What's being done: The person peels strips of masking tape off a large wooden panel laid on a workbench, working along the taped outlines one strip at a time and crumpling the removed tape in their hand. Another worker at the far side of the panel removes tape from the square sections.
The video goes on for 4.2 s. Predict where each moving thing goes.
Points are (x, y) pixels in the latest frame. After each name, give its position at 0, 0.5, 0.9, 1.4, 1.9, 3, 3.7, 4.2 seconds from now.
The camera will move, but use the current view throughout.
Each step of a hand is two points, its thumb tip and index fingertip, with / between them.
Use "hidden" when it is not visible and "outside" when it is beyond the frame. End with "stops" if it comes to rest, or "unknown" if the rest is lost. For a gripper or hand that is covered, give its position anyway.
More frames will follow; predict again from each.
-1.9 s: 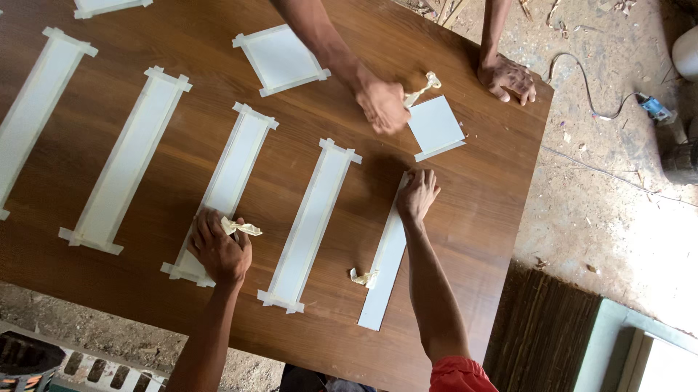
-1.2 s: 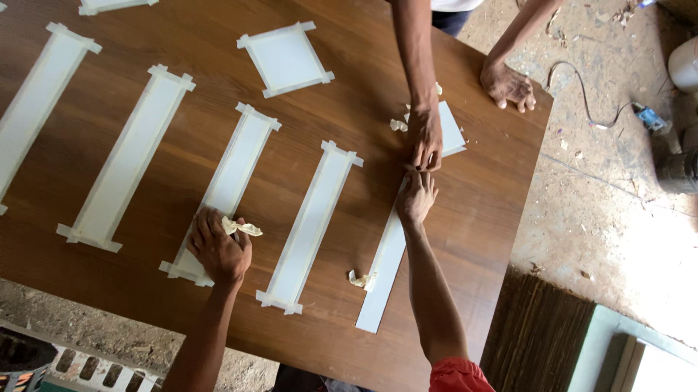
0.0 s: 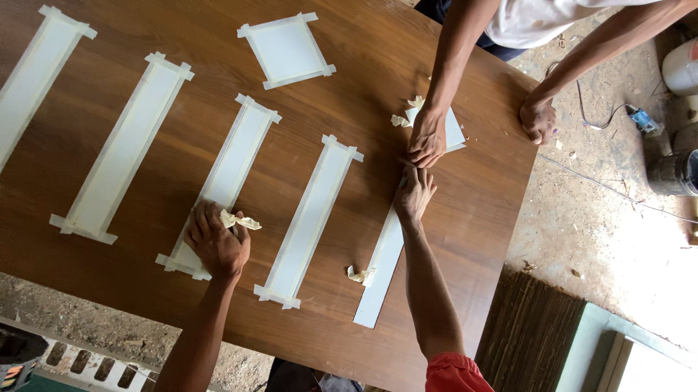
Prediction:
right hand: (407, 177)/(404, 168) (408, 175)/(408, 174) (412, 178)/(413, 171) (411, 172)/(412, 170) (411, 177)/(415, 172) (408, 179)/(407, 171) (398, 204)/(402, 188) (389, 220)/(395, 206)

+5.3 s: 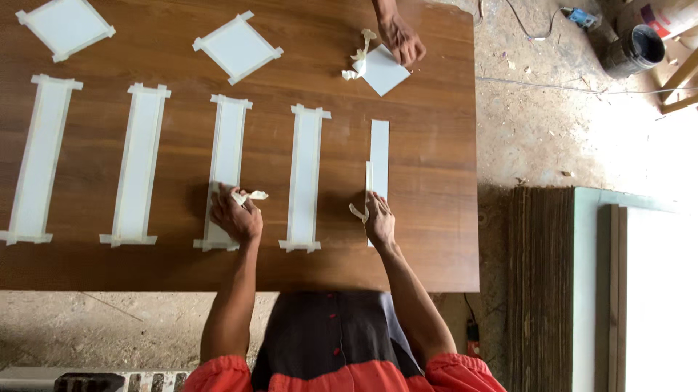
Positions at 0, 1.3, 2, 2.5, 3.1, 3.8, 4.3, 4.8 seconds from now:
crumpled wad of masking tape: (248, 196) (368, 205) (365, 202) (365, 229) (363, 233) (359, 221) (366, 232) (371, 259)
long masking tape strip with curled end: (363, 207) (368, 216) (371, 187) (363, 210) (366, 217) (371, 234) (376, 254) (381, 283)
left hand: (246, 190)/(236, 180) (373, 195)/(385, 176) (371, 204)/(377, 189) (368, 229)/(362, 202) (360, 234)/(356, 202) (352, 214)/(361, 209) (360, 231)/(368, 216) (377, 254)/(380, 250)
right hand: (367, 199)/(367, 184) (373, 225)/(372, 211) (367, 200)/(371, 168) (372, 192)/(366, 176) (374, 212)/(366, 193) (378, 236)/(370, 219) (381, 250)/(375, 233) (384, 273)/(380, 258)

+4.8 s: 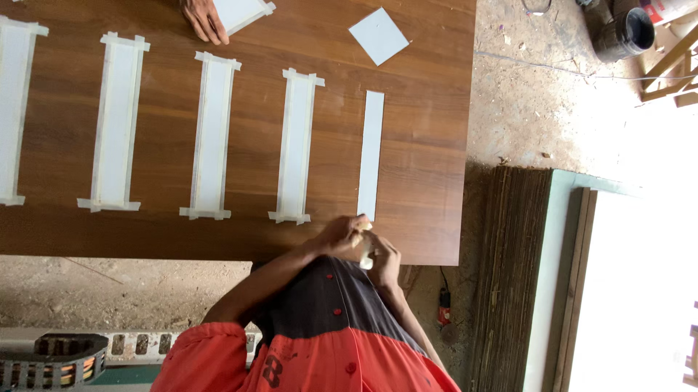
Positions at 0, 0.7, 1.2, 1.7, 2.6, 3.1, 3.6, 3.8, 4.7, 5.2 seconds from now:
crumpled wad of masking tape: (359, 232) (348, 214) (337, 213) hidden hidden (329, 231) (262, 237) (260, 233) hidden hidden
long masking tape strip with curled end: (366, 255) (360, 211) hidden hidden hidden hidden hidden hidden hidden hidden
left hand: (365, 227)/(367, 223) (346, 200)/(351, 202) (352, 197)/(353, 199) (370, 192)/(371, 198) (353, 193)/(361, 206) (333, 204)/(330, 218) (269, 223)/(273, 219) (268, 220)/(271, 217) (276, 224)/(280, 212) (276, 223)/(279, 215)
right hand: (371, 245)/(368, 231) (351, 217)/(350, 206) (352, 235)/(354, 218) (392, 221)/(394, 211) (376, 215)/(366, 217) (346, 222)/(360, 202) (301, 236)/(323, 211) (285, 236)/(301, 209) (301, 229)/(302, 220) (310, 215)/(313, 211)

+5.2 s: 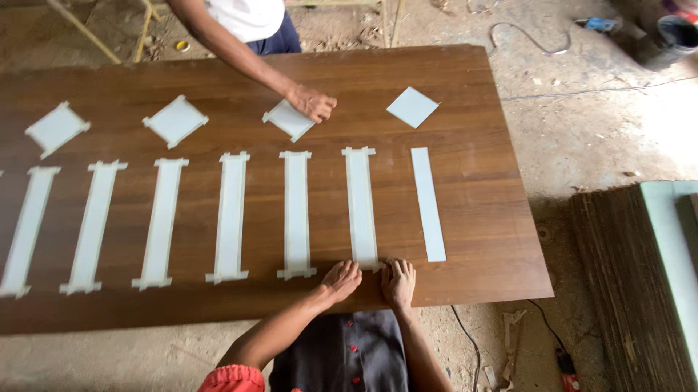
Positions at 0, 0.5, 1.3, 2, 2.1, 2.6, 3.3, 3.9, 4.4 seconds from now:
right hand: (384, 262)/(386, 259) (391, 260)/(395, 261) (397, 260)/(402, 262) (394, 257)/(398, 256) (394, 257)/(398, 257) stops

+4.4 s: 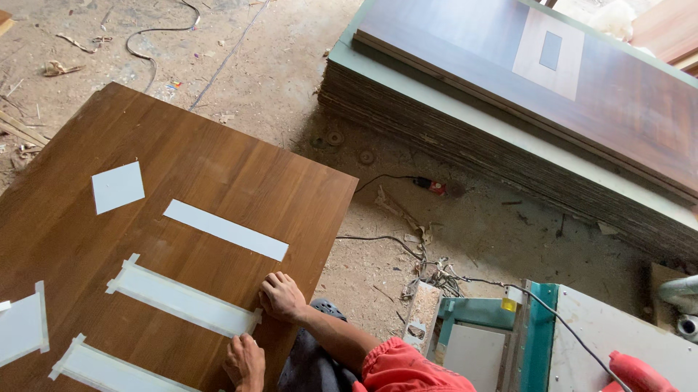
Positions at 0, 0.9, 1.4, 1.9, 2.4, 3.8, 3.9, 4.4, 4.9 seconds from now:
short masking tape strip: (251, 323) (251, 323) (251, 323) (251, 323) (251, 323) (251, 323) (251, 323) (246, 333) (244, 337)
left hand: (250, 341)/(247, 343) (251, 342)/(248, 337) (247, 336)/(245, 333) (252, 337)/(248, 341) (247, 334)/(236, 333) (247, 332)/(239, 337) (244, 335)/(238, 337) (227, 346)/(222, 349) (249, 353)/(236, 348)
right hand: (258, 293)/(263, 289) (259, 293)/(262, 286) (256, 293)/(262, 288) (256, 292)/(264, 287) (257, 291)/(265, 284) (255, 291)/(263, 285) (253, 297)/(260, 289) (245, 346)/(241, 337) (243, 338)/(238, 337)

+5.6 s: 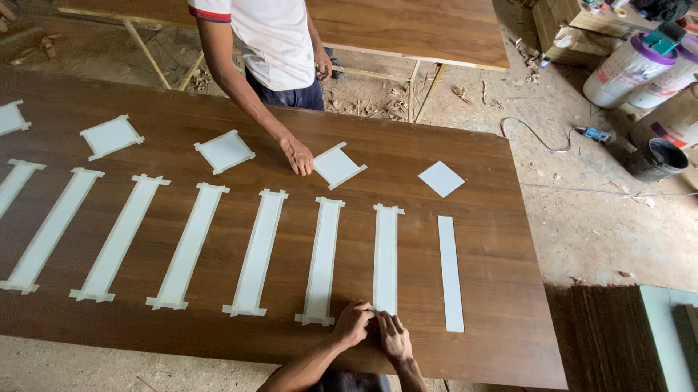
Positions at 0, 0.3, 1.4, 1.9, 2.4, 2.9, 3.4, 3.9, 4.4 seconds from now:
left hand: (370, 321)/(376, 316) (378, 327)/(377, 318) (374, 314)/(379, 310) (375, 310)/(377, 307) (387, 330)/(384, 308) (391, 313)/(391, 298) (380, 304)/(382, 302) (386, 304)/(378, 302) (374, 319)/(365, 305)
right hand: (381, 323)/(378, 308) (377, 321)/(376, 313) (372, 322)/(376, 313) (371, 316)/(378, 313) (377, 312)/(382, 313) (376, 306)/(379, 308) (381, 299)/(382, 293) (383, 306)/(386, 296) (372, 305)/(377, 299)

